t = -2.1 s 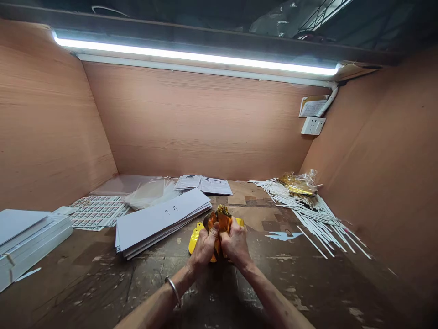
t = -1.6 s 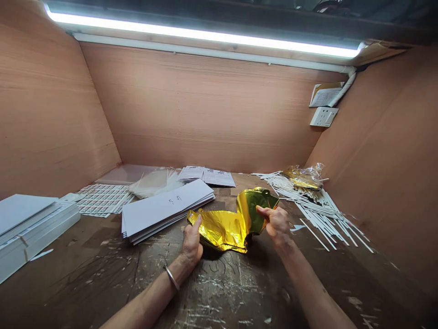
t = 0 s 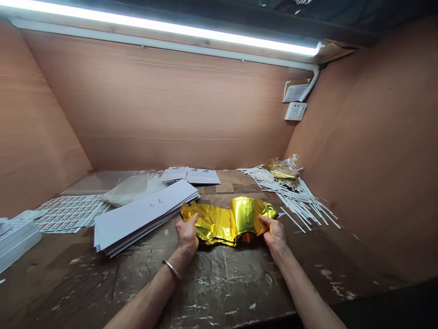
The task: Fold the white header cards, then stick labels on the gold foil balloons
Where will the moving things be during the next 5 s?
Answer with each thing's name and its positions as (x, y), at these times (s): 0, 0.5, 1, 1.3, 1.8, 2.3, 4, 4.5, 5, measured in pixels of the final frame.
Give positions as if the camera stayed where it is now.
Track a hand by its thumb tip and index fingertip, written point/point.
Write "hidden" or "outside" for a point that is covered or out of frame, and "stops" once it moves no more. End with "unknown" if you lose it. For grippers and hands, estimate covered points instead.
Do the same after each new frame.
stack of gold foil balloons: (229, 222) (232, 220) (241, 215) (242, 212) (240, 214) (243, 209) (244, 218) stops
sheet of CE labels: (68, 211) (68, 211) (68, 211) (68, 211) hidden hidden (76, 209) (64, 188) (205, 219)
left hand: (199, 214)/(197, 212) (196, 218)/(193, 217) (205, 210)/(204, 210) (208, 206)/(206, 206) (211, 232)/(206, 234) (229, 235)/(230, 219) (85, 218)/(82, 215) (72, 189)/(76, 190) (206, 253)/(209, 236)
right hand: (259, 215)/(264, 215) (270, 211)/(275, 215) (276, 209)/(284, 213) (277, 210)/(285, 214) (286, 216)/(291, 218) (305, 213)/(303, 209) unknown

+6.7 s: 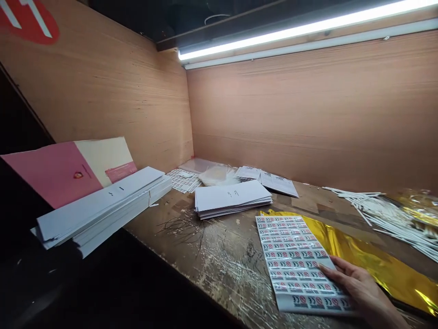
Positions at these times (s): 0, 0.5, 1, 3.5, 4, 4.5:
sheet of CE labels: (298, 260) (300, 264) (287, 271) hidden hidden (295, 243)
sheet of CE labels: (183, 179) (183, 179) (183, 179) hidden hidden (197, 174)
right hand: (319, 266)/(313, 259) (318, 265)/(310, 257) (311, 266)/(302, 257) unknown

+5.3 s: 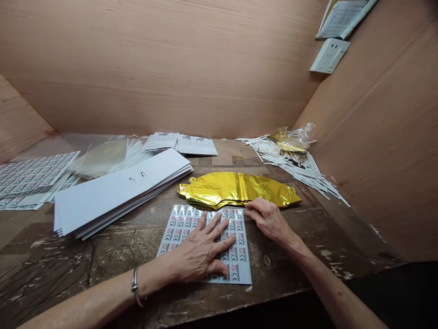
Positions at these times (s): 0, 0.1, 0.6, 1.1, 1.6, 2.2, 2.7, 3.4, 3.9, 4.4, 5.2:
stack of gold foil balloons: (239, 189) (239, 189) (239, 189) (239, 189) (239, 189) (239, 189) (239, 189) (242, 187) (250, 187) stops
left hand: (229, 274)/(238, 238) (227, 276)/(237, 239) (223, 276)/(234, 240) (241, 273)/(245, 238) (241, 271)/(244, 238) (239, 273)/(243, 234) (208, 193)/(209, 211) (187, 181)/(182, 186) (193, 185)/(190, 188) (190, 187)/(190, 188) (190, 176)/(186, 189)
right hand: (249, 210)/(246, 210) (249, 211)/(246, 212) (240, 222)/(238, 222) (242, 219)/(241, 224) (244, 219)/(241, 221) (245, 205)/(243, 210) (219, 218)/(215, 216) (201, 204)/(197, 188) (200, 205)/(198, 187) (200, 205)/(196, 187) (195, 205)/(191, 191)

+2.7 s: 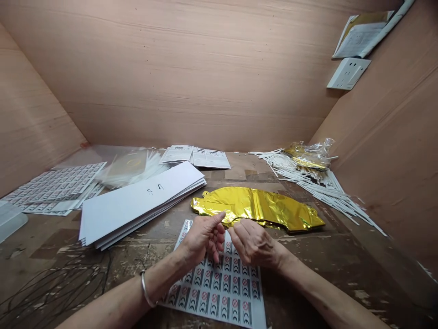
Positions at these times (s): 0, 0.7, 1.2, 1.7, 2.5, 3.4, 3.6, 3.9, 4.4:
stack of gold foil balloons: (257, 207) (260, 208) (268, 208) (270, 208) (270, 210) (267, 209) (268, 206) (269, 203) (264, 204)
left hand: (224, 212)/(224, 232) (202, 196)/(197, 201) (206, 200)/(204, 203) (203, 202)/(203, 202) (205, 191)/(200, 204) (201, 203)/(201, 196) (207, 199)/(206, 192) (200, 199)/(198, 196) (208, 203)/(206, 203)
right hand: (235, 241)/(231, 237) (215, 221)/(211, 203) (213, 222)/(212, 203) (214, 222)/(210, 203) (209, 222)/(205, 206) (211, 223)/(208, 203) (216, 217)/(213, 199) (220, 219)/(215, 201) (266, 223)/(253, 209)

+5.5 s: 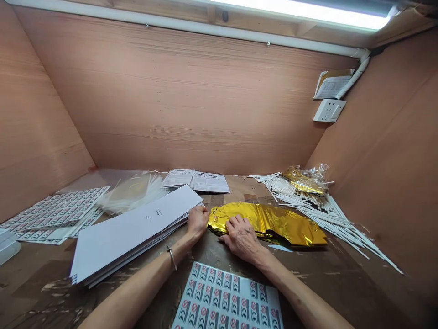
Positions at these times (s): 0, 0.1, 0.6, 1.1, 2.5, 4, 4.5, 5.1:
single gold foil balloon: hidden hidden hidden hidden hidden (273, 219) (273, 219) (306, 205)
sheet of CE labels: (229, 302) (229, 302) (229, 302) (228, 306) (189, 280) (193, 281) stops
left hand: (209, 213)/(210, 217) (208, 213)/(209, 216) (209, 213)/(210, 216) outside/(243, 290) (212, 229)/(215, 216) (222, 225)/(228, 218) (220, 223)/(221, 222) (220, 226)/(219, 227)
right hand: (223, 237)/(229, 231) (221, 234)/(226, 231) (227, 223)/(226, 226) (224, 232)/(221, 232) (220, 229)/(221, 229) (226, 213)/(228, 217) (227, 213)/(229, 214) (333, 191)/(330, 200)

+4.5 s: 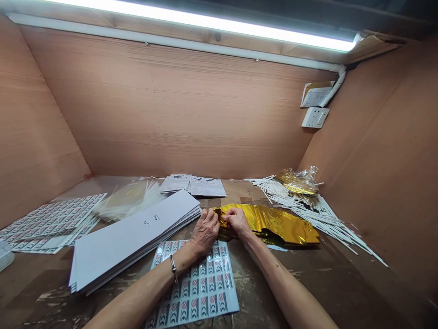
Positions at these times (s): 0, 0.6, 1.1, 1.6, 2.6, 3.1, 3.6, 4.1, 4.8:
stack of gold foil balloons: (267, 226) (253, 224) (246, 220) stops
single gold foil balloon: (268, 220) (298, 206) (306, 228) (316, 236) stops
left hand: (217, 226)/(218, 225) (217, 228)/(216, 230) (223, 256)/(220, 250) (222, 281)/(221, 250) stops
right hand: (223, 216)/(225, 217) (320, 191)/(318, 199) (314, 231)/(310, 231) (229, 257)/(229, 261) (229, 262)/(229, 261) (230, 234)/(229, 239) (225, 214)/(223, 217) (218, 221)/(220, 223) (216, 227)/(215, 228)

